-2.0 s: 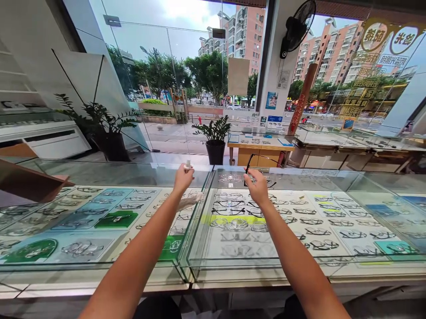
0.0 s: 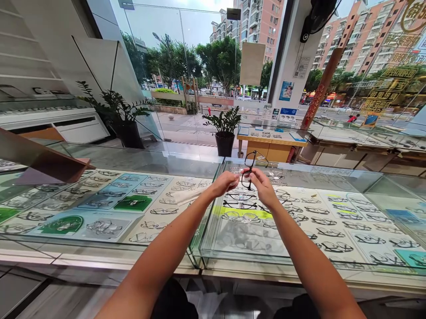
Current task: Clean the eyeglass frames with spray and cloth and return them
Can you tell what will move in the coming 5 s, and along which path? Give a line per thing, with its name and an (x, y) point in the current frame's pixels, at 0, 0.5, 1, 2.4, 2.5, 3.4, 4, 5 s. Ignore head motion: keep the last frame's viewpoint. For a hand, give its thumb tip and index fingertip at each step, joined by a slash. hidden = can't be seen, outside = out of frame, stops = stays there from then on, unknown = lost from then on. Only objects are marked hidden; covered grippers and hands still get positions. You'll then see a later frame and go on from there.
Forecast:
black-framed eyeglasses: (248, 171) (265, 163) (266, 163) (255, 167) (254, 167) (251, 167) stops
small white spray bottle: (238, 174) (196, 164) (194, 167) (196, 170) stops
beige cleaning cloth: (190, 194) (190, 194) (190, 194) (237, 183) (241, 183) (242, 189) stops
left hand: (239, 173)/(231, 187) (203, 167)/(200, 166) (202, 174)/(195, 169) (238, 166)/(235, 170) (241, 169)/(238, 172) (248, 176)/(250, 175) (247, 180)/(249, 181) (247, 173)/(248, 173)
right hand: (251, 173)/(244, 171) (266, 164)/(260, 162) (268, 163)/(262, 161) (256, 170)/(250, 167) (256, 170)/(250, 167) (251, 173)/(247, 168) (251, 174)/(247, 172) (250, 175)/(246, 188)

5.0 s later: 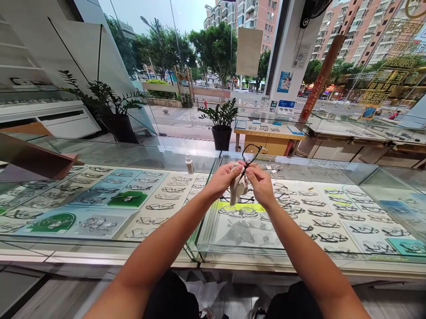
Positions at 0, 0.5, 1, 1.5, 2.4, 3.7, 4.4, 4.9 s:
black-framed eyeglasses: (247, 163) (248, 165) (250, 164) (237, 175) (242, 172) (237, 176) (237, 174) (252, 162)
beige cleaning cloth: (238, 186) (238, 183) (232, 184) (228, 178) (236, 176) (230, 181) (229, 177) hidden
left hand: (243, 167)/(245, 168) (246, 172)/(247, 171) (236, 159)/(242, 168) (228, 151)/(238, 155) (240, 164)/(241, 167) (235, 158)/(234, 170) (230, 154)/(231, 168) unknown
right hand: (246, 169)/(243, 183) (246, 168)/(244, 181) (252, 165)/(244, 167) (239, 175)/(233, 176) (242, 171)/(236, 176) (239, 174)/(232, 181) (239, 173)/(232, 179) (256, 161)/(248, 166)

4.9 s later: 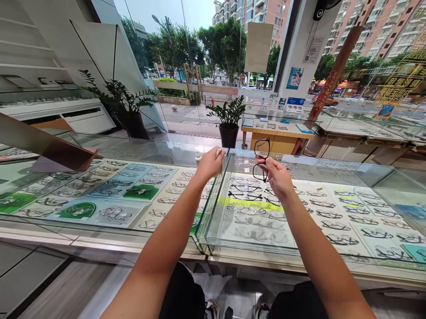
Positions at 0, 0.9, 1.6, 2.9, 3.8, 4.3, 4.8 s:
black-framed eyeglasses: (262, 159) (245, 160) (255, 157) (268, 109) (266, 112) stops
right hand: (266, 158)/(257, 163) (261, 167)/(259, 177) (273, 165)/(276, 150) (281, 123)/(293, 112) (281, 128)/(291, 116) (281, 129)/(288, 118) (284, 126)/(293, 113)

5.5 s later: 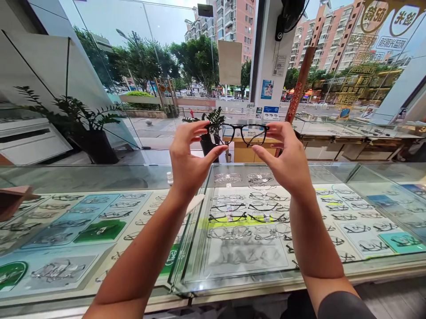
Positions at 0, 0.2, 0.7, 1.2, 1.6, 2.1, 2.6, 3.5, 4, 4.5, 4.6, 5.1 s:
black-framed eyeglasses: (237, 133) (234, 131) (227, 134) (226, 137) (226, 138) (223, 159) (224, 162) (238, 154) (234, 160) (233, 186) (232, 187) (229, 189)
left hand: (228, 148)/(210, 124) (227, 146)/(209, 122) (225, 148)/(196, 121) (227, 148)/(201, 119) (228, 150)/(208, 119) (235, 165)/(233, 133) (232, 166)/(228, 137) (235, 152)/(230, 160) (233, 157)/(229, 160) (228, 185)/(229, 186) (227, 186)/(228, 187) (228, 183)/(229, 183)
right hand: (255, 147)/(263, 128) (252, 145)/(260, 123) (265, 131)/(257, 124) (265, 132)/(257, 127) (262, 134)/(255, 128) (240, 156)/(241, 158) (238, 157)/(238, 158) (231, 153)/(231, 154) (236, 155)/(235, 159) (242, 151)/(244, 160) stops

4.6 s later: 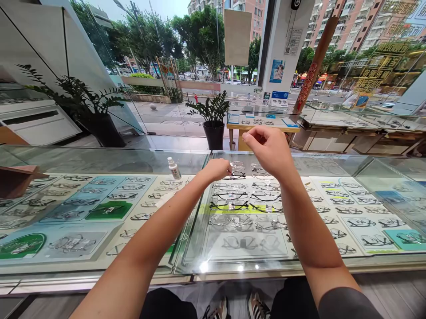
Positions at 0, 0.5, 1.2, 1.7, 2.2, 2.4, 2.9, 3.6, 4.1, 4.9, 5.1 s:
clear-framed eyeglasses: (236, 167) (234, 167) (234, 165) (234, 139) (236, 131) (236, 129) (226, 127) (229, 130) (220, 128) (229, 134) (229, 133)
left hand: (229, 174)/(230, 175) (230, 171)/(231, 171) (230, 166)/(232, 168) (229, 139)/(236, 140) (235, 136)/(238, 134) (236, 133)/(233, 131) (229, 129)/(226, 134) (233, 135)/(226, 139) (225, 125)/(218, 132) (233, 132)/(226, 138) (232, 132)/(229, 135)
right hand: (245, 136)/(247, 146) (242, 137)/(245, 147) (240, 139)/(243, 149) (236, 146)/(242, 157) (238, 135)/(241, 146) (239, 134)/(241, 144) (252, 128)/(248, 135) (243, 138)/(236, 131) (245, 145)/(245, 150) (223, 144)/(222, 133) (224, 143)/(222, 133)

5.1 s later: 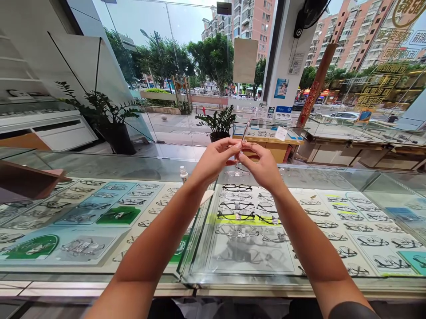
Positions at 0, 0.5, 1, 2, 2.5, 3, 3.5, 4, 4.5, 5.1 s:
small white spray bottle: (184, 175) hidden hidden (212, 186) (220, 191) (201, 182) (189, 175) (188, 175) (188, 175) hidden
beige cleaning cloth: (207, 196) (207, 196) (207, 196) (207, 196) (207, 196) (207, 196) (207, 196) (207, 196) (201, 202) (201, 198)
clear-framed eyeglasses: (242, 147) (257, 150) (251, 173) (231, 193) (239, 181) (243, 179) stops
left hand: (245, 146)/(241, 148) (191, 161)/(171, 150) unknown
right hand: (237, 155)/(235, 146) (252, 152)/(247, 148) (248, 181)/(243, 179) (230, 199)/(222, 201) (238, 186)/(231, 183) (242, 183)/(236, 180) stops

